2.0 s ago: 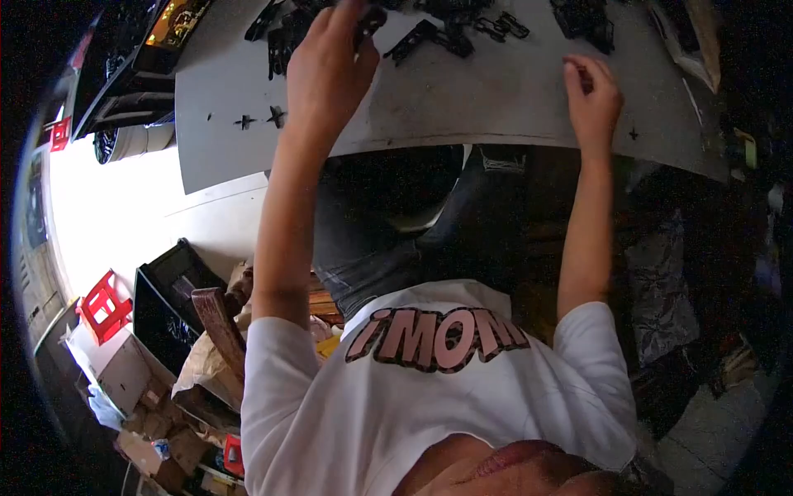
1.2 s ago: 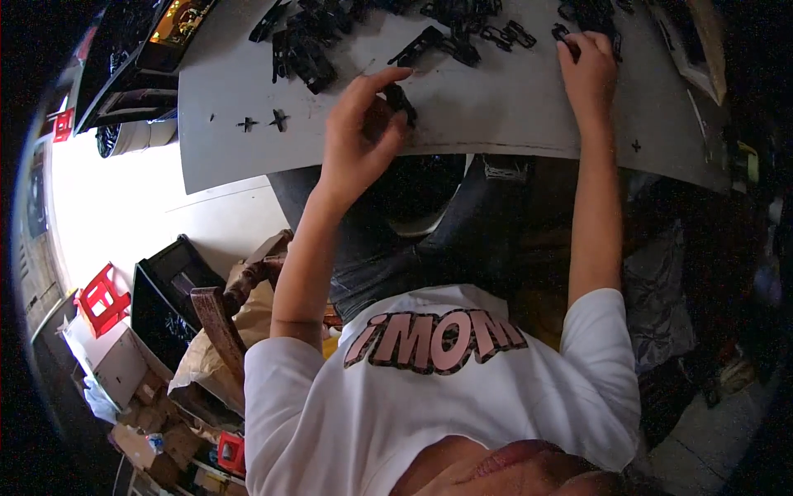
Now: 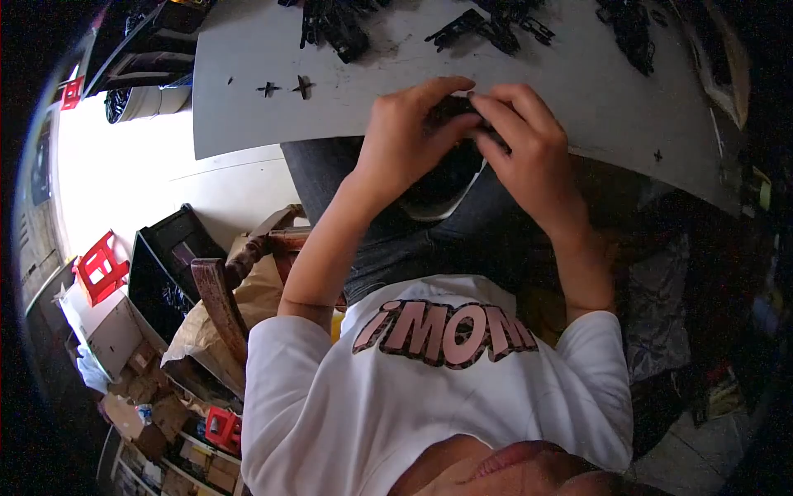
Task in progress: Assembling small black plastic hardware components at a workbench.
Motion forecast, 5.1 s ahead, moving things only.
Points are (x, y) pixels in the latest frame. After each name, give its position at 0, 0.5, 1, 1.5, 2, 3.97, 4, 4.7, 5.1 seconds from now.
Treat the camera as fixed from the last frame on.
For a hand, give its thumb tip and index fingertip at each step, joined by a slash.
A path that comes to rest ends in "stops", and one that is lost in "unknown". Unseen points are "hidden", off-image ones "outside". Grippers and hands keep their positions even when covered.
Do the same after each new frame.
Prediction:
long black plastic housing: (451, 109) (418, 99) hidden hidden hidden hidden hidden hidden hidden
small black frame clip: (537, 30) (537, 30) (540, 75) (536, 79) (536, 79) hidden hidden hidden hidden
long black plastic housing: hidden hidden hidden outside (459, 99) (413, 105) (410, 106) (488, 75) (465, 44)
small black plastic insert: hidden hidden hidden (631, 63) (587, 84) hidden hidden hidden hidden
small black frame clip: hidden hidden hidden hidden hidden hidden hidden (543, 60) (550, 75)
left hand: (463, 120)/(467, 87) (429, 77)/(430, 71) outside (418, 3)/outside (449, 94)/(458, 83) (424, 83)/(420, 88) (418, 79)/(411, 89) (524, 75)/(514, 53) (499, 55)/(493, 39)
right hand: (479, 129)/(477, 97) (532, 45)/(540, 34) (539, 79)/(545, 69) (623, 63)/(634, 52) (609, 90)/(608, 66) (480, 62)/(488, 34) (484, 43)/(497, 16) (547, 68)/(544, 44) (558, 75)/(560, 65)

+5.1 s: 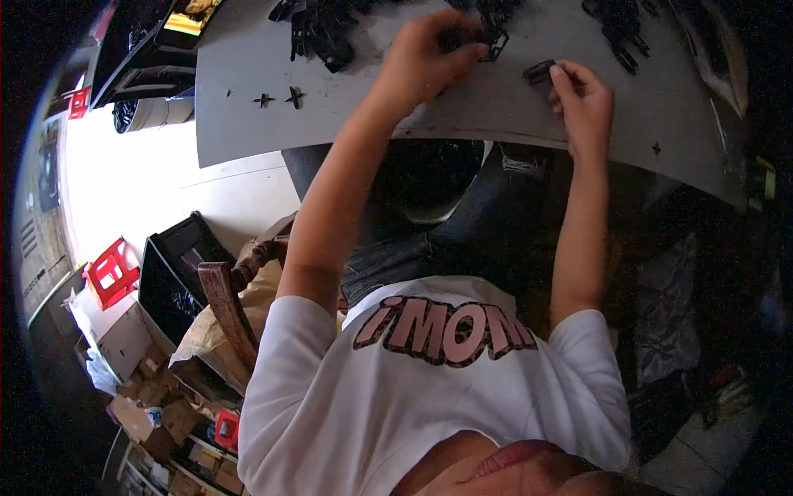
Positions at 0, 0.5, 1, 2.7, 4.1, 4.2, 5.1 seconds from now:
long black plastic housing: (450, 47) (447, 88) (409, 87) (436, 99) (456, 138) (432, 133) hidden
small black frame clip: (539, 72) (538, 53) stops
small black frame clip: hidden (495, 83) (483, 96) (497, 87) stops
small black frame clip: (494, 46) (488, 56) (447, 68) (546, 88) hidden hidden hidden
left hand: (484, 55)/(477, 40) (485, 63)/(483, 55) (443, 66)/(445, 42) (442, 108)/(447, 79) (447, 141)/(457, 117) (421, 130)/(427, 112) (426, 146)/(416, 121)
right hand: (547, 72)/(550, 62) (513, 81)/(512, 65) (496, 97)/(485, 74) (579, 88)/(583, 68) (498, 141)/(500, 124) (560, 82)/(556, 65) (614, 42)/(620, 32)

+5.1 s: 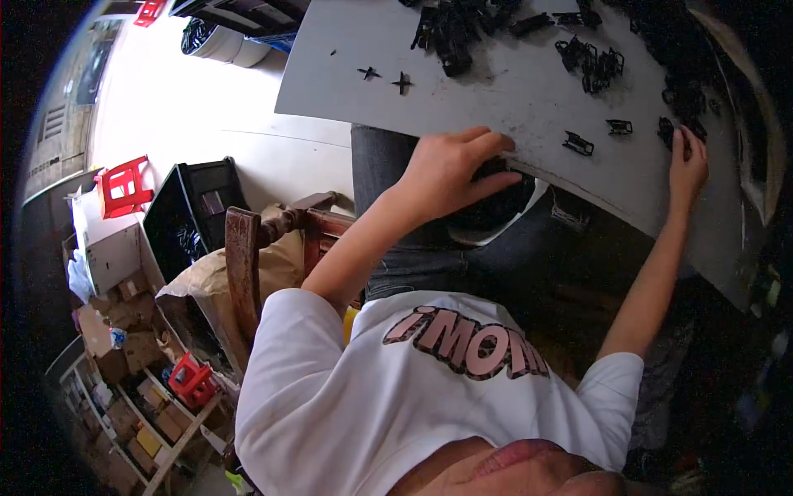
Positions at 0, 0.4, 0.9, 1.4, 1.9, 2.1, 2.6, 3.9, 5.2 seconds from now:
long black plastic housing: (455, 60) (453, 61) (429, 74) (483, 112) (506, 145) (516, 149) (527, 155) hidden hidden
small black plastic insert: (667, 131) (670, 141) (678, 145) (630, 167) (589, 145) (587, 158) (558, 180) hidden hidden
long black plastic housing: hidden hidden (422, 36) (422, 36) (422, 36) (422, 36) (422, 36) (412, 52) (533, 148)
small black plastic insert: hidden hidden hidden hidden hidden hidden hidden (667, 171) (617, 141)
left hand: (501, 172)/(500, 148) (454, 87)/(457, 64) (445, 81)/(449, 67) (475, 121)/(484, 101) (502, 150)/(505, 128) (513, 160)/(516, 140) (532, 166)/(532, 143) (404, 59)/(418, 41) (534, 123)/(534, 134)
right hand: (675, 131)/(682, 123) (660, 131)/(677, 128) (676, 136)/(679, 126) (625, 166)/(640, 150) (587, 152)/(594, 131) (579, 153)/(583, 132) (547, 174)/(551, 147) (658, 161)/(668, 151) (611, 142)/(612, 122)

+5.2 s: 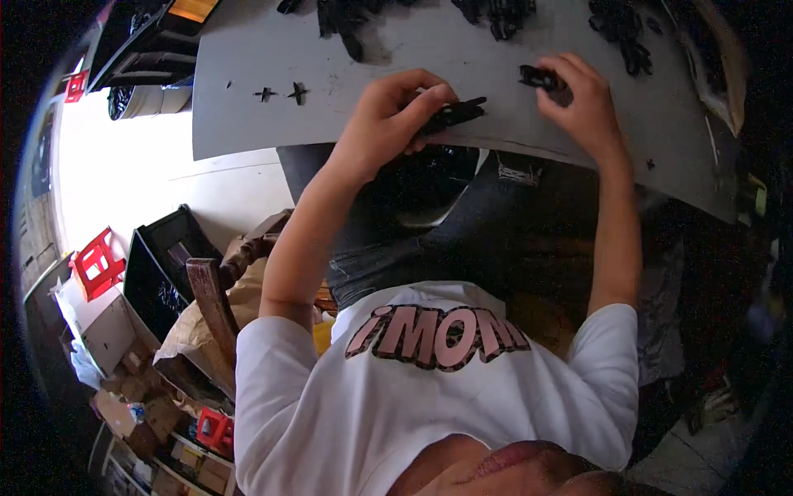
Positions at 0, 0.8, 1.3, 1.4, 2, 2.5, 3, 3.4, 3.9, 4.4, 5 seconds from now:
long black plastic housing: (450, 117) (458, 119) (416, 124) (368, 146) hidden hidden hidden hidden hidden hidden hidden
long black plastic housing: (351, 43) (351, 43) (351, 43) (351, 43) (334, 31) (339, 84) (415, 128) (427, 133) (430, 116) (440, 145) hidden
small black frame clip: hidden hidden hidden (460, 8) (497, 74) (505, 93) (505, 93) (498, 97) hidden hidden hidden
small black plastic insert: hidden hidden hidden hidden hidden (630, 62) (584, 88) (521, 105) (466, 124) hidden hidden
left hand: (444, 90)/(451, 100) (465, 115)/(474, 82) (414, 122)/(419, 108) (386, 107)/(385, 108) (355, 44)/(330, 30) (342, 83)/(347, 68) (436, 134)/(438, 118) (432, 123)/(435, 119) (442, 107)/(437, 96) (444, 149)/(449, 124) outside
right hand: (544, 85)/(540, 63) (490, 137)/(482, 98) (461, 93)/(469, 75) (455, 20)/(463, 7) (512, 64)/(519, 58) (625, 64)/(631, 66) (579, 86)/(593, 75) (512, 102)/(507, 76) (466, 132)/(459, 101) (461, 160)/(467, 140) (514, 65)/(515, 52)

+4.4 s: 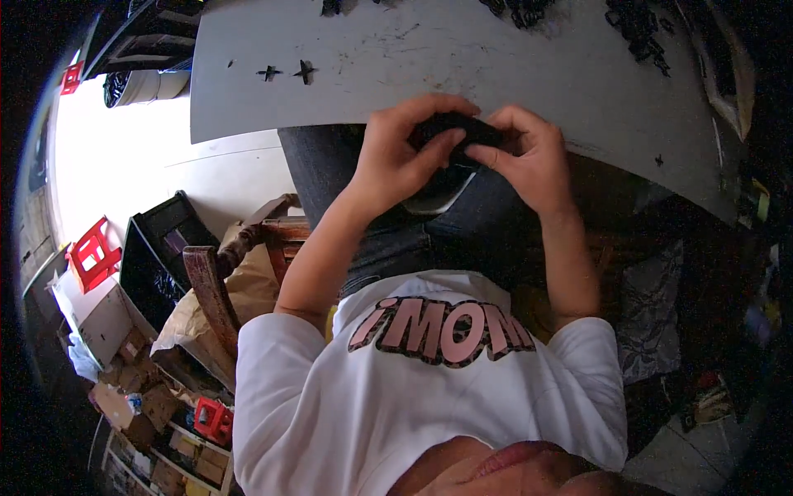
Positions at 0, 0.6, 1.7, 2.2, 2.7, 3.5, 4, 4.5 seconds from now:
small black frame clip: hidden (527, 46) (534, 76) (534, 76) (507, 91) hidden hidden hidden
long black plastic housing: hidden hidden (467, 102) (464, 112) (463, 106) (467, 104) (480, 103) (439, 110)
small black plastic insert: hidden hidden (586, 53) (570, 71) (522, 94) (506, 112) hidden hidden
left hand: (461, 136)/(467, 110) outside (455, 113)/(458, 90) (453, 122)/(455, 100) (458, 117)/(460, 91) (469, 111)/(478, 82) (484, 107)/(484, 69) (451, 102)/(454, 90)
right hand: (475, 147)/(482, 127) (531, 55)/(533, 42) (593, 49)/(587, 34) (561, 72)/(576, 59) (516, 95)/(522, 74) (507, 121)/(502, 91) (499, 122)/(498, 89) (522, 51)/(514, 33)

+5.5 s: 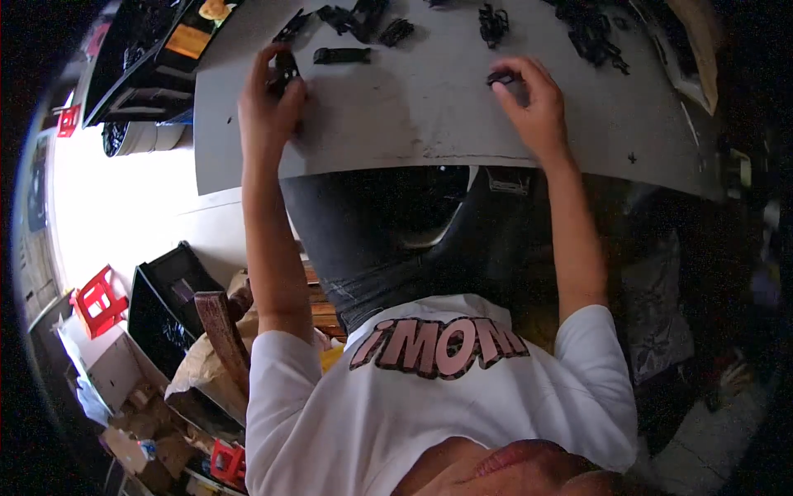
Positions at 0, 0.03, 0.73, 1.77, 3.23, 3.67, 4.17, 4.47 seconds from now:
long black plastic housing: (284, 74) (289, 79) (392, 136) (419, 132) (411, 125) (420, 128) (409, 121) (367, 131)
small black frame clip: (502, 78) (503, 82) (507, 96) (507, 96) (440, 125) hidden hidden hidden
small black plastic insert: hidden hidden (584, 79) (550, 98) (459, 124) hidden hidden hidden
left hand: (300, 78)/(286, 55) (304, 79)/(290, 59) (407, 128)/(402, 109) (418, 125)/(420, 109) (419, 120)/(421, 106) (421, 130)/(421, 104) (405, 123)/(407, 91) (372, 103)/(369, 102)
right hand: (501, 85)/(493, 62) (503, 87)/(496, 66) (573, 79)/(586, 73) (542, 98)/(561, 78) (455, 128)/(452, 102) (449, 138)/(452, 116) (428, 144)/(434, 137) (474, 55)/(493, 44)

